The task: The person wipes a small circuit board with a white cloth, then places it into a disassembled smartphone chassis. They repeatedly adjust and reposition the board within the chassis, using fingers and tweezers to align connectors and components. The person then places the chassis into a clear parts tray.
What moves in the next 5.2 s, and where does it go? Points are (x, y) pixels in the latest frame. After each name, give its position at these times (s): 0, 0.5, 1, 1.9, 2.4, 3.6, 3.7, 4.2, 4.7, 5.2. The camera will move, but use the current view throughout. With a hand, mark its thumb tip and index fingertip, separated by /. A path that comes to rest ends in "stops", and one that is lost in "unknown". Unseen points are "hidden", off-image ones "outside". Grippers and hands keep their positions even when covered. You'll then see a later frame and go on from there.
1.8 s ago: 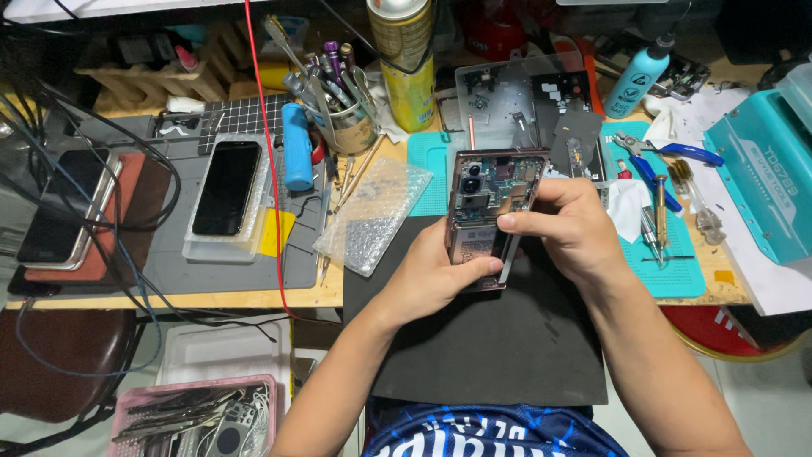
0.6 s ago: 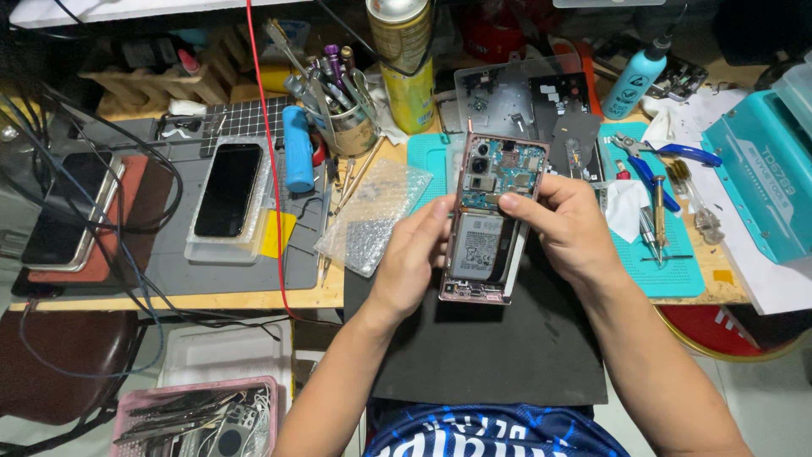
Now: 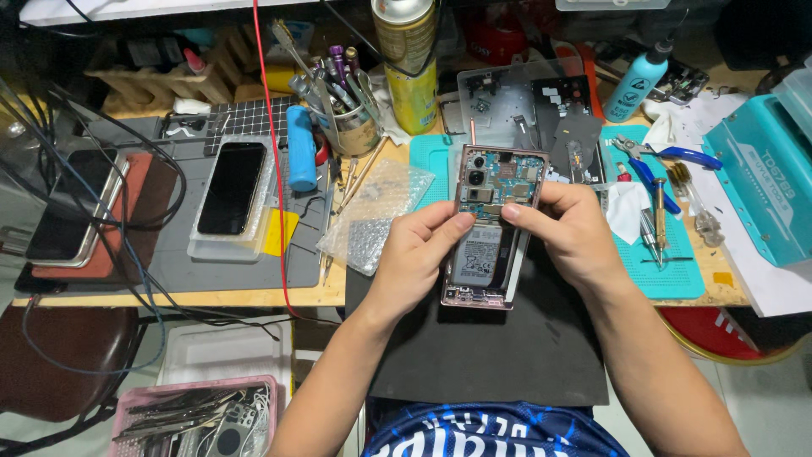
opened smartphone chassis: (491, 226) (495, 234) (502, 243) (493, 247) (488, 239) (492, 264) (483, 263) stops
small speaker module: hidden hidden hidden hidden hidden (522, 163) (522, 163) (522, 163) (500, 175) (495, 172)
left hand: (467, 218)/(485, 216) (471, 222)/(485, 218) (477, 230)/(491, 221) (474, 231)/(487, 227) (482, 224)/(479, 190) (495, 285)/(498, 209) (490, 247)/(487, 188) (512, 181)/(516, 153) (496, 170)/(492, 161) (491, 161)/(487, 149)
right hand: (510, 213)/(498, 201) (505, 212)/(499, 194) (499, 216)/(498, 200) (513, 199)/(509, 182) (509, 186)/(506, 177) (574, 174)/(592, 173) (569, 178)/(593, 180) (572, 168)/(571, 166) (567, 156)/(566, 151) (563, 170)/(592, 115)

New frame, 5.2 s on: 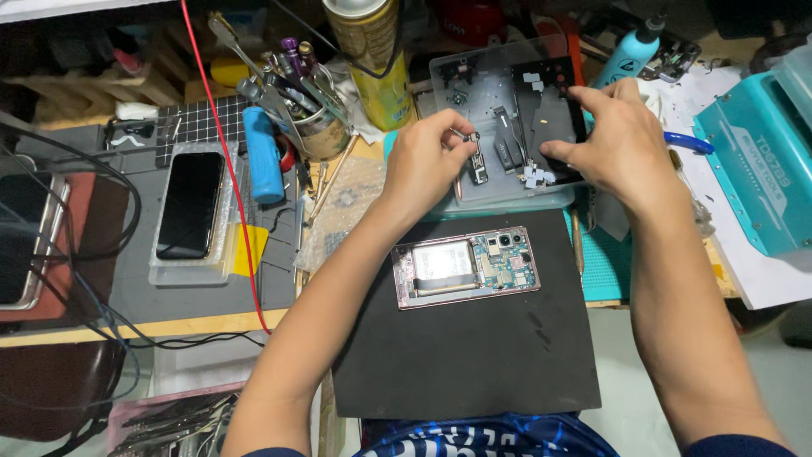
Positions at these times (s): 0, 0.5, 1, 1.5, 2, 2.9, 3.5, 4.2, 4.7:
black charging coil cover: (553, 131) (557, 128) (484, 117) (485, 124) (408, 112) (405, 123) (415, 115) (457, 153) (520, 153)
left hand: (471, 148)/(465, 134) (493, 150)/(485, 126) (500, 154)/(493, 156) (490, 153)/(496, 149) (391, 123)/(390, 113) (393, 133)/(388, 94) (405, 127)/(402, 89) (442, 164)/(445, 134) (479, 67)/(475, 17)
right hand: (547, 153)/(576, 91) (571, 107)/(582, 92) (580, 109)/(581, 87) (544, 157)/(541, 144) (573, 124)/(578, 104) (598, 124)/(602, 111) (582, 143)/(584, 130) (511, 140)/(499, 123) (567, 128)/(570, 112)

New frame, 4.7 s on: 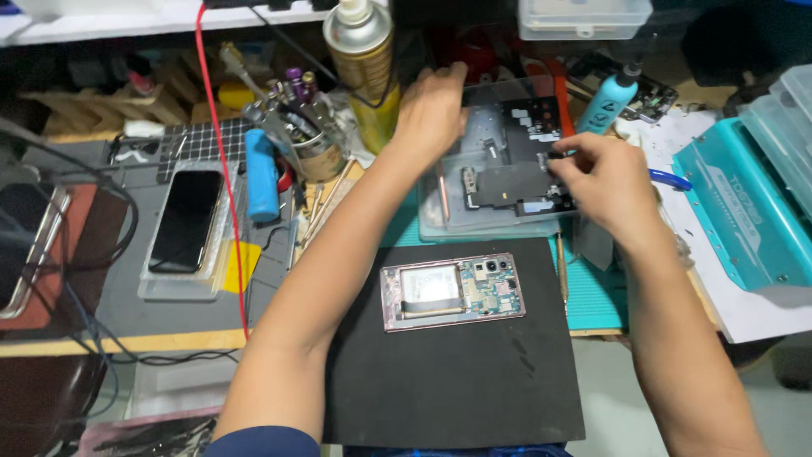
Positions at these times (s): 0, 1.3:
black charging coil cover: (510, 185) (448, 219)
left hand: (473, 104)/(470, 60) (440, 258)/(450, 236)
right hand: (556, 164)/(559, 149) (486, 210)/(483, 204)

